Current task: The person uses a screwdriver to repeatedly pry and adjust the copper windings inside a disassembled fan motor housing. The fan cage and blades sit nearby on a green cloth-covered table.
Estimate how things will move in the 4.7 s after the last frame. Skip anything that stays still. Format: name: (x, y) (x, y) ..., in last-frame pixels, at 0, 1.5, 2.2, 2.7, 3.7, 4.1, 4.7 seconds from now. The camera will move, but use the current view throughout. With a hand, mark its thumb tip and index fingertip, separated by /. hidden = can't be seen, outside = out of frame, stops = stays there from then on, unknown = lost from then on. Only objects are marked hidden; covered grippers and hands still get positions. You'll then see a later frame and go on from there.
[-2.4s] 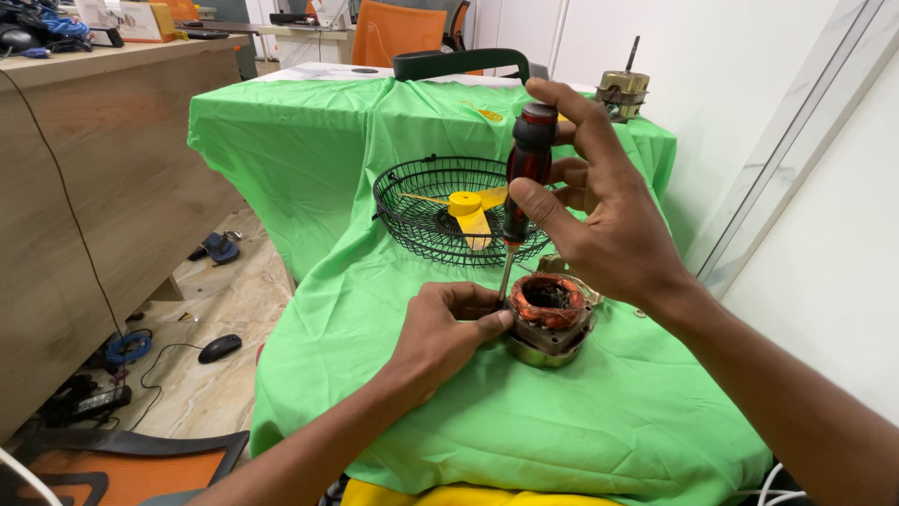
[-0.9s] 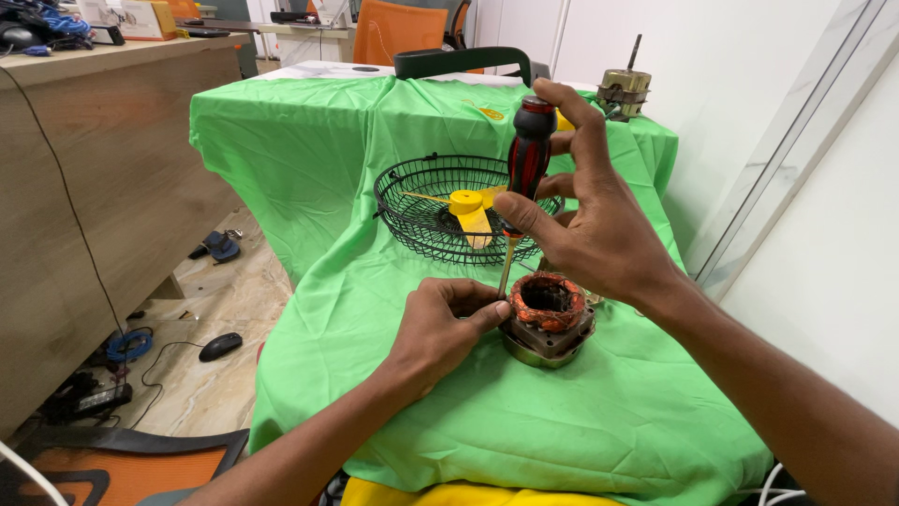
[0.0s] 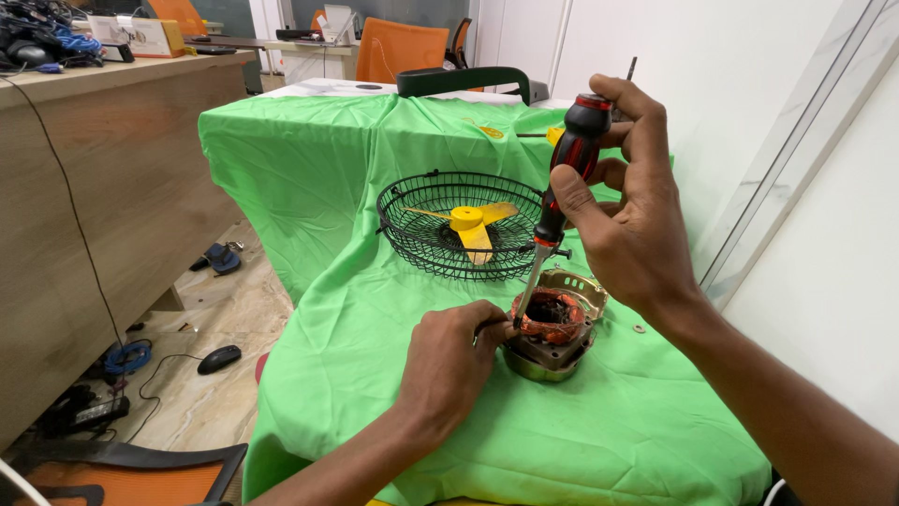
red and black screwdriver: (560, 190) (552, 194) (554, 192) (535, 202) (531, 204) (526, 207) (517, 206)
motor housing with copper windings: (548, 333) (529, 323) stops
left hand: (508, 325)/(504, 320) (538, 367)/(506, 306) (507, 336)/(503, 315) (503, 336)/(491, 324) (498, 334)/(486, 323) (516, 325)/(510, 293) (514, 307)/(517, 297)
right hand: (554, 175)/(597, 87) (547, 177)/(586, 98) (549, 172)/(588, 92) (531, 189)/(573, 111) (518, 205)/(558, 119) (513, 218)/(540, 116) (499, 227)/(542, 115)

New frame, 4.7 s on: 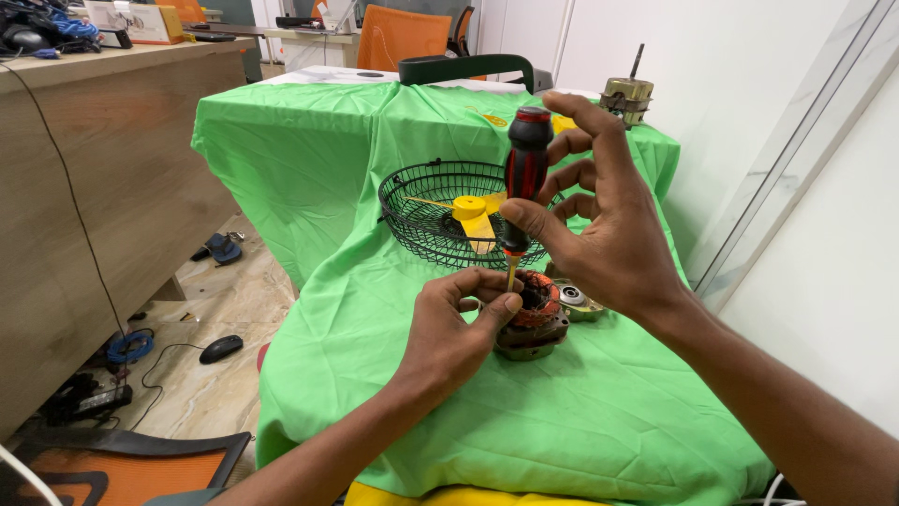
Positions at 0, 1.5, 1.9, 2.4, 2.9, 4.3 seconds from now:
red and black screwdriver: (521, 195) (552, 204) (559, 206) stops
left hand: (517, 298)/(519, 288) (525, 309)/(543, 303) (534, 312)/(547, 301) stops
right hand: (503, 217)/(547, 103) (564, 152)/(568, 97) (608, 136)/(583, 124) (584, 115)/(575, 122) (621, 113)/(602, 109) (603, 124)/(608, 138)

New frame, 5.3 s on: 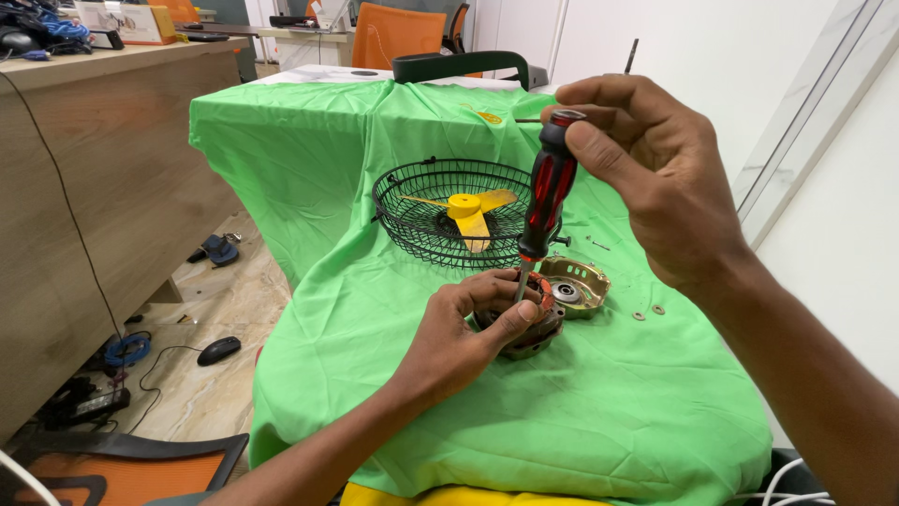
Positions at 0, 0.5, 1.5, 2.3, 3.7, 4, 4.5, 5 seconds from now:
red and black screwdriver: (546, 198) (546, 199) (555, 201) (560, 204) (563, 206) (561, 205) (548, 198) (548, 201)
right hand: (580, 134)/(568, 108) (585, 131)/(579, 126) (592, 117)/(605, 126) (583, 123)/(592, 129) (615, 128)/(608, 129) (583, 117)/(585, 125) (583, 127)/(575, 110) (573, 112)/(574, 109)

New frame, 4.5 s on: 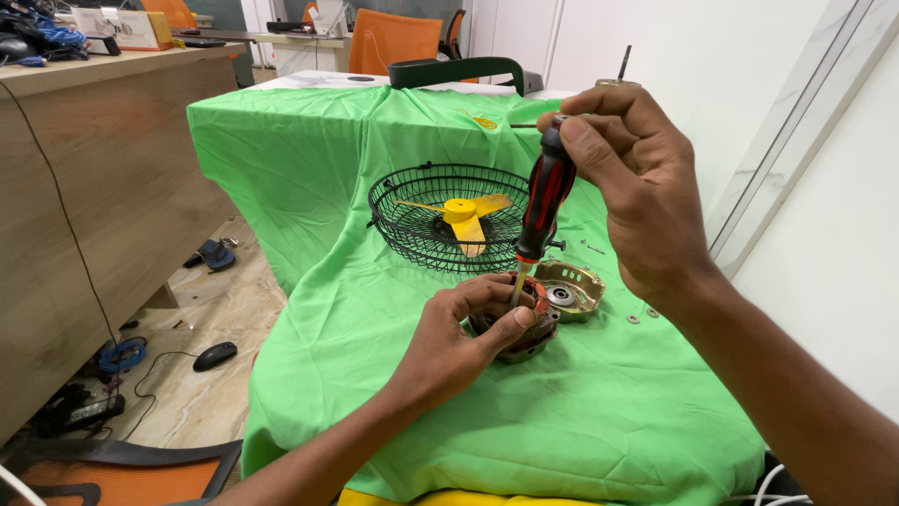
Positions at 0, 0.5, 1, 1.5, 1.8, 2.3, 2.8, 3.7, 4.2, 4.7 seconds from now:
right hand: (577, 132)/(569, 116) (567, 118)/(569, 114) (572, 118)/(565, 119) (608, 134)/(591, 122) (580, 124)/(575, 119) (588, 126)/(582, 134) (571, 127)/(571, 128) (566, 133)/(573, 128) (575, 131)/(582, 134) (573, 135)/(565, 126)

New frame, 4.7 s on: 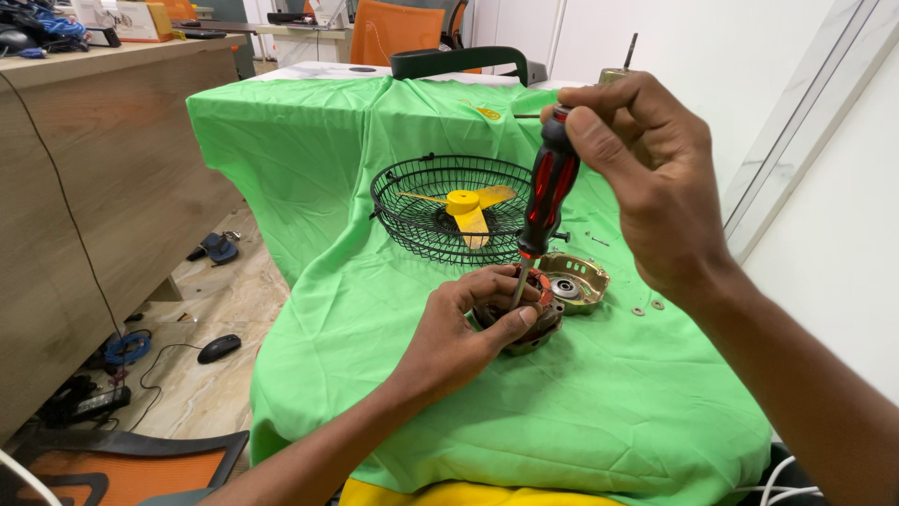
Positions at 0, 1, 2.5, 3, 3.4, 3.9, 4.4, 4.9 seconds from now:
right hand: (577, 125)/(570, 116) (574, 123)/(578, 126) (557, 123)/(560, 115) (586, 124)/(585, 126) (586, 128)/(573, 124) (570, 128)/(575, 123) (578, 125)/(574, 121) (563, 133)/(560, 120)

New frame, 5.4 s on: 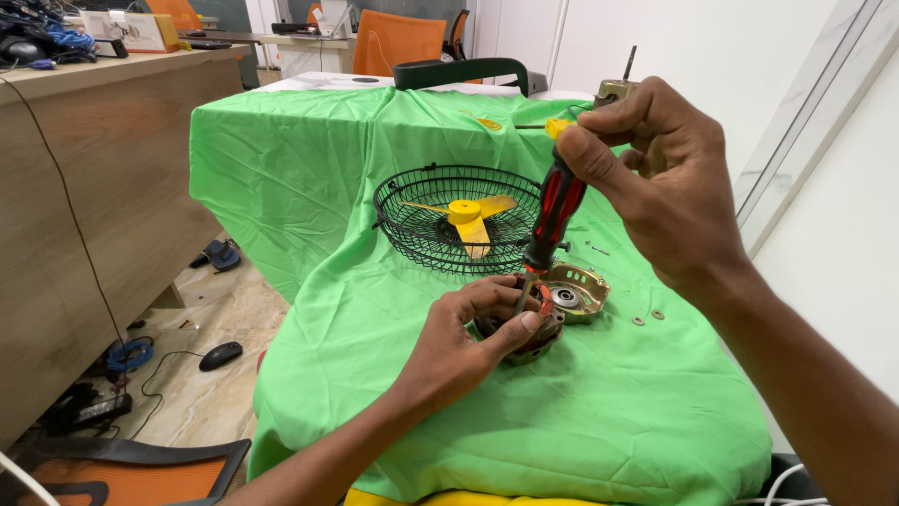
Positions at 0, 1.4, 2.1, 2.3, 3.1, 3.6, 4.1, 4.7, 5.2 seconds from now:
red and black screwdriver: (555, 211) (569, 210) (553, 212) (546, 202) (518, 203) (517, 206) (579, 210) stops
left hand: (530, 321)/(538, 310) (530, 290)/(551, 291) (535, 311)/(518, 290) (534, 306)/(524, 287) (522, 310)/(526, 304) (532, 316)/(530, 308) (552, 324)/(541, 307) (543, 339)/(527, 320) (543, 335)/(537, 299)
right hand: (570, 140)/(582, 138) (532, 177)/(561, 114) (511, 196)/(549, 143) (494, 205)/(521, 174) (511, 268)/(502, 236) (523, 281)/(529, 244) (543, 279)/(549, 262) (531, 296)/(528, 261) (532, 290)/(533, 260)

